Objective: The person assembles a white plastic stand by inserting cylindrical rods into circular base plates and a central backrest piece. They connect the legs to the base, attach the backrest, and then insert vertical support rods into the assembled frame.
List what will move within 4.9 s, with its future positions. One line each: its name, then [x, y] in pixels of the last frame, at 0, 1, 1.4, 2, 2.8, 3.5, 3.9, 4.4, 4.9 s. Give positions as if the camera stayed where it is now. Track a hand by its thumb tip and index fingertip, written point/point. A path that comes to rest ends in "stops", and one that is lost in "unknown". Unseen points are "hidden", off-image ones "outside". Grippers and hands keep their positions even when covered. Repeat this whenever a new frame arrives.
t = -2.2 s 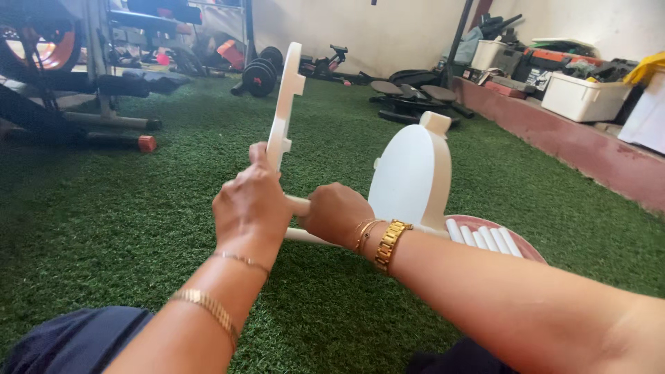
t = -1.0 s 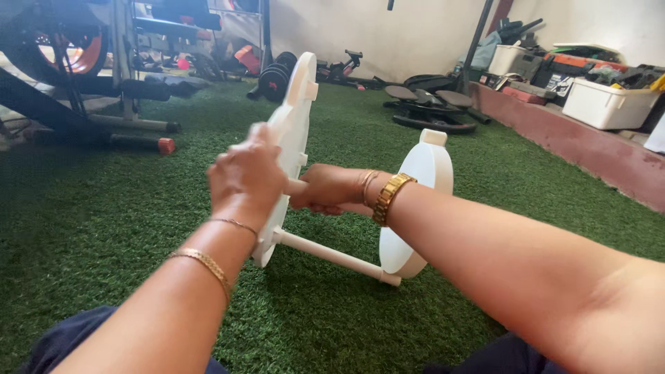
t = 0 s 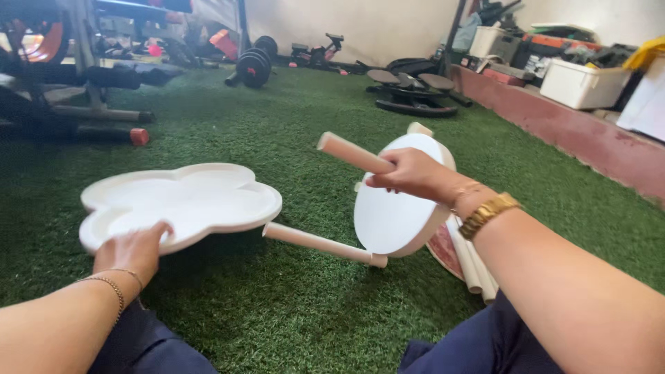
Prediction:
round white plate with sockets: [400, 199] [390, 197] [389, 197] [409, 201] [376, 195] [365, 212] [373, 212] [396, 219] [281, 111]
white plastic rod: [379, 166] [348, 196] [348, 204] [406, 292] [361, 229] [316, 157] [303, 160] [290, 172] [384, 151]
white plastic rod: [320, 244] [318, 261] [316, 263] [317, 292] [323, 287] [302, 305] [317, 315] [351, 333] [367, 262]
left hand: [146, 252]/[166, 234] [322, 199]/[341, 191] [322, 206]/[344, 197] [436, 297]/[433, 293] [402, 236]/[385, 223] [379, 160]/[352, 158] [377, 159]/[351, 170] [381, 147]/[362, 163] [360, 84]/[370, 103]
right hand: [367, 184]/[374, 183] [423, 180]/[439, 179] [426, 196]/[405, 203] [480, 231]/[460, 222] [435, 189]/[413, 201] [391, 136]/[377, 147] [392, 129]/[375, 138] [398, 131]/[378, 135] [361, 123]/[365, 131]

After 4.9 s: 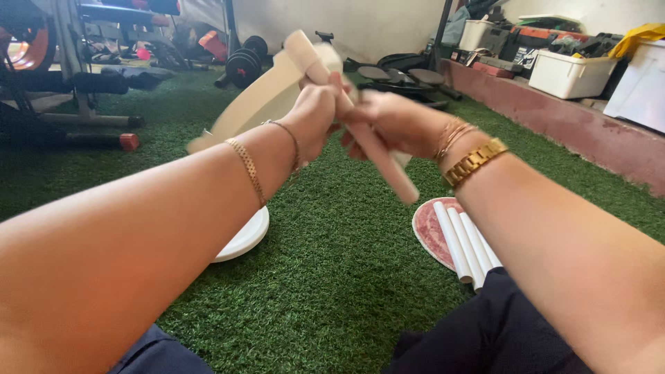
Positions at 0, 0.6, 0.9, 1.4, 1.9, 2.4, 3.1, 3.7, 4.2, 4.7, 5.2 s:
round white plate with sockets: [260, 104] [287, 207] [285, 218] [288, 185] [308, 193] [309, 191] [304, 202] [300, 213] [302, 230] [306, 225] [301, 209]
white plastic rod: [366, 140] [384, 151] [388, 159] [403, 148] [422, 141] [431, 130] [442, 151] [432, 143] [403, 148] [414, 151] [430, 170]
white plastic rod: [352, 252] [366, 177] [361, 188] [357, 119] hidden hidden hidden [377, 153] [375, 175] [389, 175] [377, 191]
left hand: [339, 73]/[350, 92] [319, 115]/[297, 84] [322, 132]/[314, 125] [333, 131]/[318, 107] [355, 108]/[335, 74] [355, 107]/[333, 80] [348, 121]/[331, 92] [332, 116]/[319, 98] [326, 131]/[317, 118] [326, 140]/[319, 130] [350, 129]/[345, 120]
right hand: [339, 112]/[345, 120] [352, 132]/[383, 163] [348, 152]/[385, 173] [355, 158]/[387, 148] [362, 114]/[399, 147] [355, 129]/[386, 116] [385, 139]/[412, 161] [411, 144]/[426, 181] [409, 168]/[425, 165] [435, 165]/[426, 165] [417, 178]/[422, 197]

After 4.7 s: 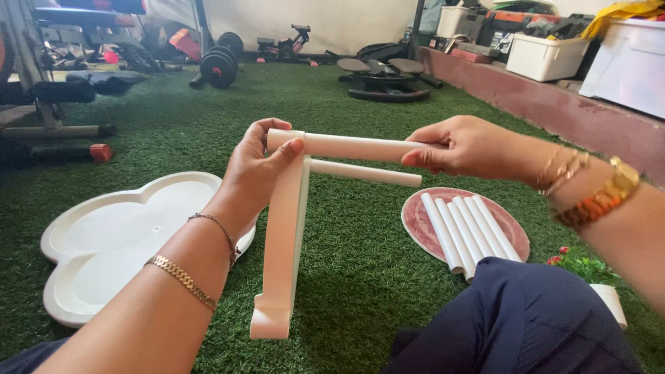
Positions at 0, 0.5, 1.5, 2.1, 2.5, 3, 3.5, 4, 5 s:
round white plate with sockets: [285, 231] [279, 215] [322, 214] [303, 212] [343, 181] [352, 186] [341, 225] [333, 234] [321, 256]
white plastic rod: [379, 151] [395, 168] [407, 149] [458, 148] [547, 209] [520, 210] [514, 222] [511, 228] [511, 228]
white plastic rod: [365, 172] [354, 190] [377, 194] [353, 182] [379, 111] [364, 111] [348, 129] [335, 142] [335, 156]
left hand: [297, 142]/[290, 132] [321, 129]/[316, 120] [346, 130]/[333, 124] [301, 118]/[292, 118] [275, 114]/[280, 115] [268, 165]/[285, 165] [274, 217]/[275, 219] [313, 285]/[279, 270] [274, 295]/[264, 275]
right hand: [408, 159]/[400, 159] [392, 173]/[400, 191] [382, 147]/[381, 152] [433, 137]/[436, 134] [534, 199]/[546, 197] [515, 205]/[520, 193] [488, 190]/[496, 181] [350, 267]/[380, 247] [346, 315]/[370, 264]

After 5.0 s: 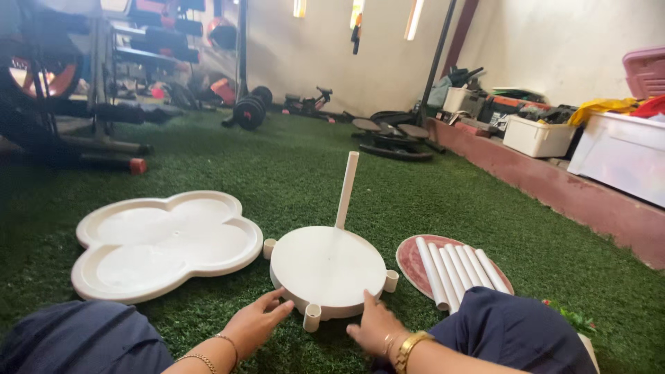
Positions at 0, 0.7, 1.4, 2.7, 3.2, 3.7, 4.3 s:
round white plate with sockets: [328, 266] [328, 266] [339, 267] [338, 223] [315, 247] [312, 250] [310, 253]
white plastic rod: [347, 190] [347, 190] [353, 191] [292, 208] [259, 231] hidden hidden
white plastic rod: [431, 272] [431, 272] [431, 272] [434, 262] [372, 201] [375, 207] [387, 210]
left hand: [290, 304]/[280, 292] [296, 289]/[287, 282] [323, 311]/[285, 313] [328, 214]/[311, 217] [302, 243]/[287, 250] [312, 230]/[276, 198] [320, 191]/[312, 190]
right hand: [349, 330]/[372, 289] [589, 318]/[606, 329] [435, 291]/[452, 290] [438, 273]/[442, 257] [382, 209]/[379, 230] [386, 213]/[383, 235] [401, 213]/[398, 234]

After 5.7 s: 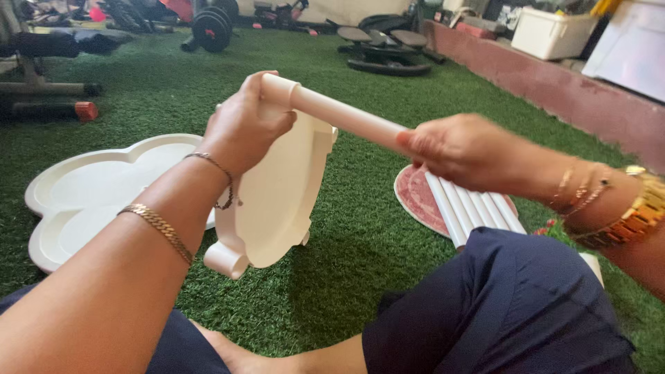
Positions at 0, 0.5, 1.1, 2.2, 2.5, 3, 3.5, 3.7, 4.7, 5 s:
round white plate with sockets: [275, 182] [278, 179] [289, 182] [284, 178] [285, 178] [290, 178] [303, 150] [303, 126] [293, 164] [299, 159]
white plastic rod: hidden hidden [265, 87] [267, 85] [268, 84] [271, 86] [280, 81] [269, 60] [228, 138] [243, 128]
white plastic rod: [369, 127] [390, 158] [420, 170] [386, 143] [417, 159] [416, 161] [433, 121] [435, 84] [380, 104] [391, 120]
left hand: [296, 115]/[273, 71] [301, 120]/[289, 74] [318, 127]/[310, 78] [314, 120]/[299, 81] [320, 122]/[311, 80] [325, 120]/[307, 79] [296, 143]/[275, 93] [284, 157]/[269, 150] [310, 134]/[308, 137] [330, 143]/[322, 145]
right hand: [400, 141]/[426, 177] [407, 148]/[414, 199] [395, 134]/[415, 179] [347, 141]/[380, 153] [371, 140]/[401, 172] [371, 139]/[399, 171] [398, 118]/[410, 138] [410, 82]/[413, 103] [422, 118]/[441, 106] [453, 186]/[450, 196]

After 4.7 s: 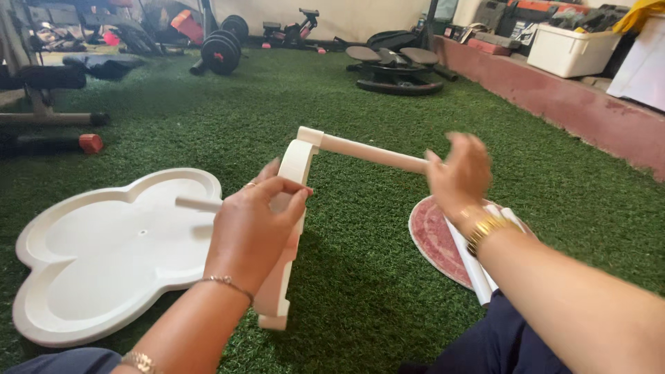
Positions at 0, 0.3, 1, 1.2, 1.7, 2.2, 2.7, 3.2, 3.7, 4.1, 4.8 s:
round white plate with sockets: [288, 229] [294, 224] [299, 198] [324, 195] [321, 167] [264, 205] [272, 202] [276, 197] [279, 216] [275, 220] [268, 225]
white plastic rod: [213, 207] [229, 194] [248, 226] [246, 253] [177, 245] [130, 289] [124, 230] [144, 225] [143, 191] [144, 188] [136, 202]
white plastic rod: [382, 157] [396, 175] [388, 159] [382, 214] [396, 248] [351, 250] [351, 263] [350, 259] [363, 292] [360, 300] [360, 297]
white plastic rod: [468, 260] [468, 260] [468, 260] [468, 260] [468, 260] [468, 260] [468, 260] [455, 243] hidden [334, 252] [300, 206]
left hand: [305, 195]/[303, 195] [328, 206]/[320, 203] [321, 151]/[286, 115] [305, 131]/[300, 134] [336, 245]/[315, 146] [274, 193]/[248, 164] [298, 201]/[280, 167] [296, 216]/[281, 198] [281, 191]/[273, 174] [281, 193]/[272, 179] [271, 201]/[264, 180]
right hand: [428, 155]/[448, 141] [464, 221]/[462, 229] [283, 294]/[285, 267] [319, 231]/[310, 213] [366, 40]/[367, 77] [301, 149]/[296, 168] [446, 257]/[457, 263] [444, 241]/[449, 249] [404, 236]/[388, 207] [399, 212]/[379, 186] [376, 201]/[357, 172]

